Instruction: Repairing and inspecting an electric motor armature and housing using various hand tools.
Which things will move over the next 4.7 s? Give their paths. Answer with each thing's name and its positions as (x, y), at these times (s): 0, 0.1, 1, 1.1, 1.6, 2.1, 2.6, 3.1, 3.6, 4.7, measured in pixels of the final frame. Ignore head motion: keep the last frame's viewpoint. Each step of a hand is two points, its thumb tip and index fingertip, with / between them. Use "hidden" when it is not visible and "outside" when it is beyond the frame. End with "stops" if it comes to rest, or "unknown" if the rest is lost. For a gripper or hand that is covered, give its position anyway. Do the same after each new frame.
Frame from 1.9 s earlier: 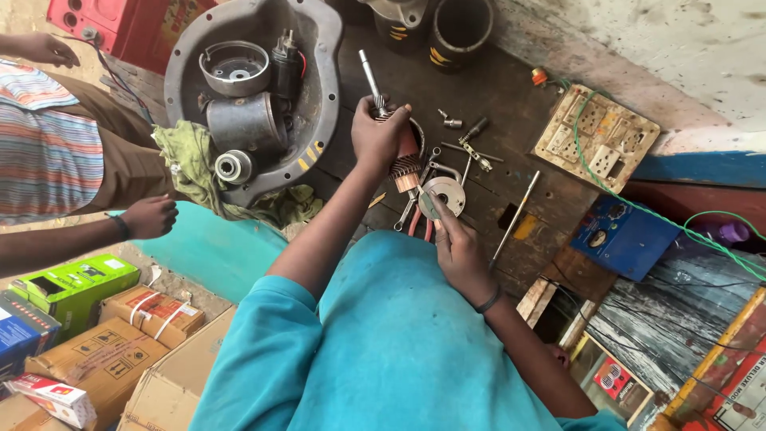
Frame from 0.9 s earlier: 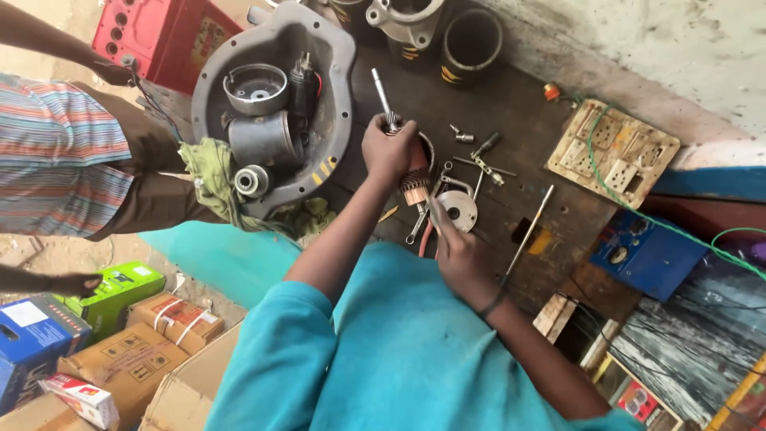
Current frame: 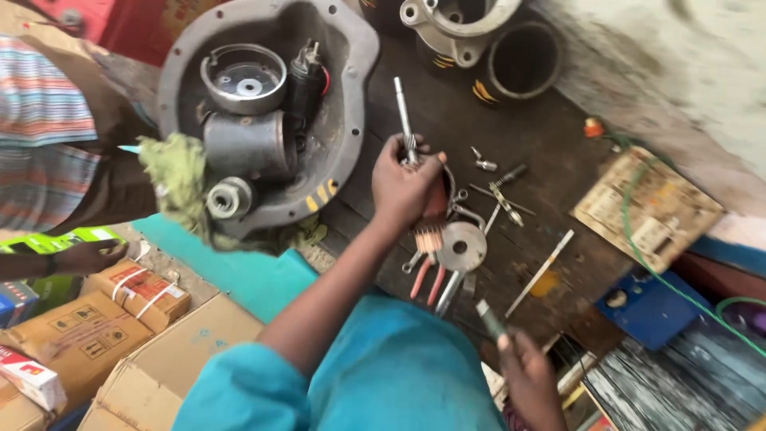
motor armature with red core and steel shaft: (425, 195) (426, 192) (439, 167) (440, 163) (443, 166) (444, 173) (446, 176) (444, 177) stops
green-handled scraping blade: (493, 323) (466, 334) (447, 331) (453, 323) (475, 277) (469, 256) (470, 250) (467, 244) (464, 234) (460, 248)
left hand: (442, 158)/(420, 146) (444, 154)/(422, 140) (463, 138)/(439, 117) (466, 135)/(441, 116) (468, 139)/(445, 118) (464, 144)/(444, 121) (465, 143)/(444, 122) (463, 145)/(444, 123) (462, 144)/(443, 124) (456, 142)/(436, 129)
right hand: (506, 334)/(500, 323) (480, 340)/(476, 342) (454, 340)/(454, 341) (453, 328)/(449, 326) (481, 290)/(487, 267) (473, 269)/(478, 247) (476, 266)/(479, 240) (474, 265)/(475, 233) (478, 259)/(469, 219) (465, 264)/(459, 233)

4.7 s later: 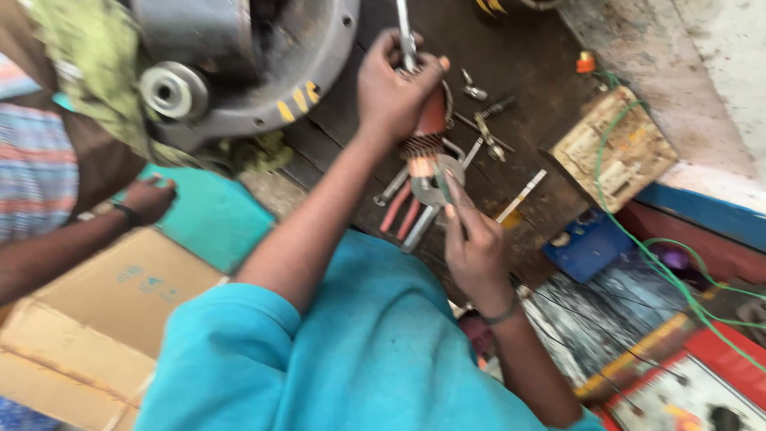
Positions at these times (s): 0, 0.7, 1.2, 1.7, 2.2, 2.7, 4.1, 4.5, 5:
motor armature with red core and steel shaft: (421, 114) (416, 107) (419, 88) (419, 88) (420, 86) (420, 84) (417, 83) (412, 85) (399, 78)
green-handled scraping blade: (445, 189) (438, 200) (434, 182) (437, 171) (433, 173) (434, 174) (419, 170) (412, 173) (408, 173)
left hand: (442, 62)/(418, 44) (435, 56)/(409, 40) (437, 43)/(411, 33) (439, 38)/(411, 28) (438, 39)/(410, 29) (437, 41)/(409, 29) (436, 38)/(405, 23) (433, 38)/(403, 21) (415, 32)/(384, 18)
right hand: (449, 208)/(447, 171) (448, 218)/(449, 178) (437, 201)/(436, 161) (444, 187)/(441, 145) (436, 191)/(437, 151) (439, 189)/(437, 153) (422, 187)/(418, 147) (416, 191)/(416, 149) (420, 202)/(413, 155)

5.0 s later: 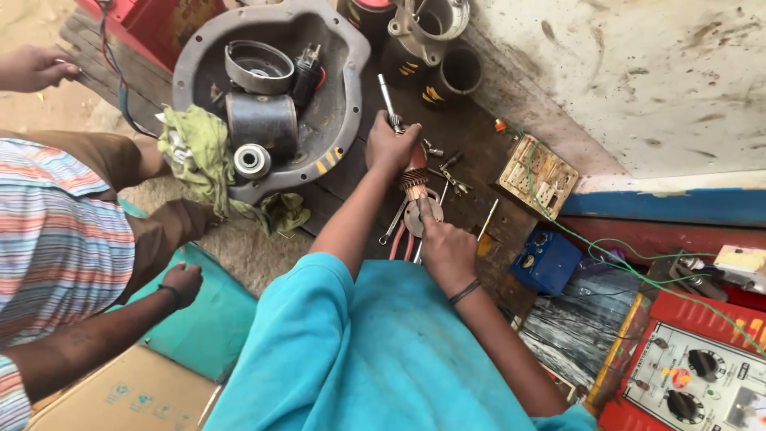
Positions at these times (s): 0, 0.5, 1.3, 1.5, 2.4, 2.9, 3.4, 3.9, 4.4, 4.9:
motor armature with red core and steel shaft: (408, 154) (401, 148) (407, 142) (410, 144) (416, 136) (418, 138) (417, 141) (419, 142) (418, 143) (417, 151)
green-handled scraping blade: (423, 212) (422, 213) (409, 213) (411, 215) (406, 216) (406, 217) (408, 220) (406, 211) (405, 212) hidden
right hand: (433, 232)/(425, 199) (418, 223)/(423, 196) (411, 229)/(417, 212) (408, 225)/(414, 220) (401, 224)/(402, 241) (400, 221)/(402, 234) (402, 223)/(409, 232) (403, 221)/(407, 227) (401, 216)/(397, 241) (444, 326)/(440, 313)

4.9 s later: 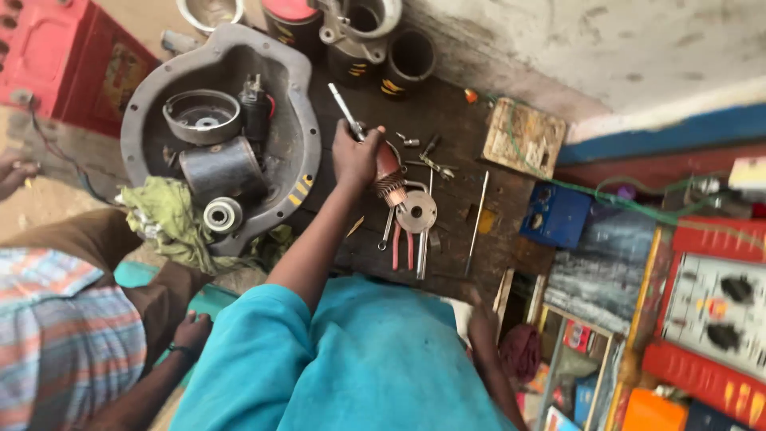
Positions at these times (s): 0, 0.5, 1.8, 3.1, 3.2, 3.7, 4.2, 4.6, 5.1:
motor armature with red core and steel shaft: (382, 163) (384, 171) (394, 191) stops
green-handled scraping blade: hidden hidden (562, 301) (366, 279) (368, 260) (374, 287) (381, 282) (393, 246) (369, 280)
yellow-green rag: (168, 221) (168, 221) (199, 258) (254, 331) (254, 343) (257, 345) (249, 336) (275, 317) (279, 334)
left hand: (381, 125)/(361, 129) (359, 125)/(352, 128) (271, 261)/(263, 259) (335, 278)/(326, 266) (337, 282)/(329, 267) (326, 273)/(315, 264) (267, 291)/(263, 258) (286, 270)/(296, 240) (325, 272)/(318, 254)
right hand: (477, 304)/(470, 292) (494, 305)/(499, 310) (554, 345)/(528, 346) (356, 303)/(335, 281) (362, 286)/(355, 281) (373, 317)/(338, 283) (381, 311)/(337, 278) (406, 263)/(364, 279) (383, 282)/(381, 319)

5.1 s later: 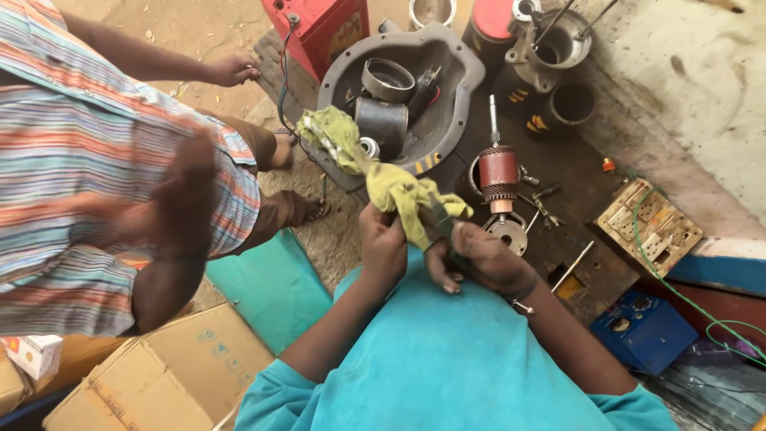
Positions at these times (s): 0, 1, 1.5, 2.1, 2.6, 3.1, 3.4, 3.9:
green-handled scraping blade: (444, 223) (443, 204) hidden hidden hidden hidden hidden hidden
yellow-green rag: (383, 180) (357, 207) (380, 174) (372, 169) (368, 172) (380, 194) (366, 168) (372, 187)
left hand: (408, 206)/(411, 191) (313, 218)/(347, 191) (420, 207)/(427, 224) (418, 179)/(433, 196) (425, 177)/(445, 181) (458, 227)/(453, 246) (399, 198)/(411, 192) (407, 227)/(426, 245)
right hand: (457, 225)/(433, 267) (448, 200)/(435, 213) (487, 180)/(410, 153) (504, 187)/(420, 147) (480, 208)/(423, 144) (522, 145)/(437, 110) (458, 205)/(405, 148) (446, 211)/(422, 145)

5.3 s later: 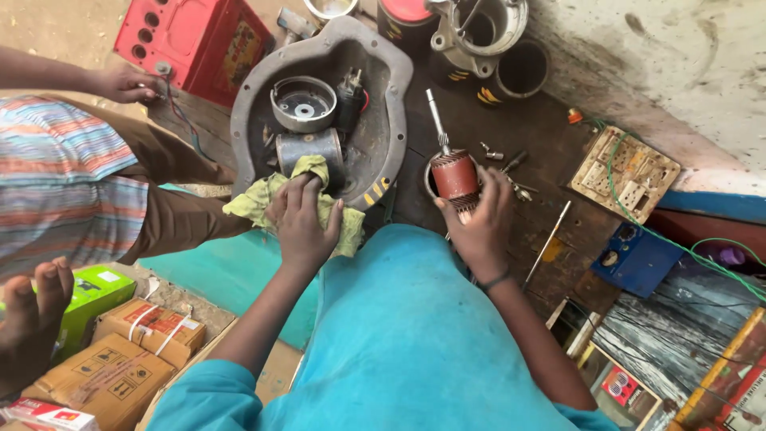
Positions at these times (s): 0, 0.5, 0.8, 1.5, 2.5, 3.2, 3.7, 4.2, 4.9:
motor armature with red core and steel shaft: (455, 177) (448, 163) (465, 183) (502, 293) (476, 353) (481, 367) (491, 366) (497, 364) (473, 379)
yellow-green rag: (299, 206) (290, 196) (288, 194) (348, 236) (380, 259) (386, 258) (381, 253) stops
left hand: (340, 207)/(318, 181) (326, 194)/(317, 182) (325, 195)/(311, 182) (363, 253)/(403, 247) (451, 311)/(420, 284) (443, 310)/(433, 273) (432, 303)/(427, 274) (441, 303)/(433, 286) (431, 326)/(412, 295)
right hand: (439, 201)/(478, 171) (428, 178)/(466, 154) (439, 207)/(472, 169) (474, 327)/(506, 261) (447, 364)/(484, 308) (452, 378)/(486, 316) (461, 377)/(494, 318) (462, 374)/(499, 314) (451, 387)/(478, 324)

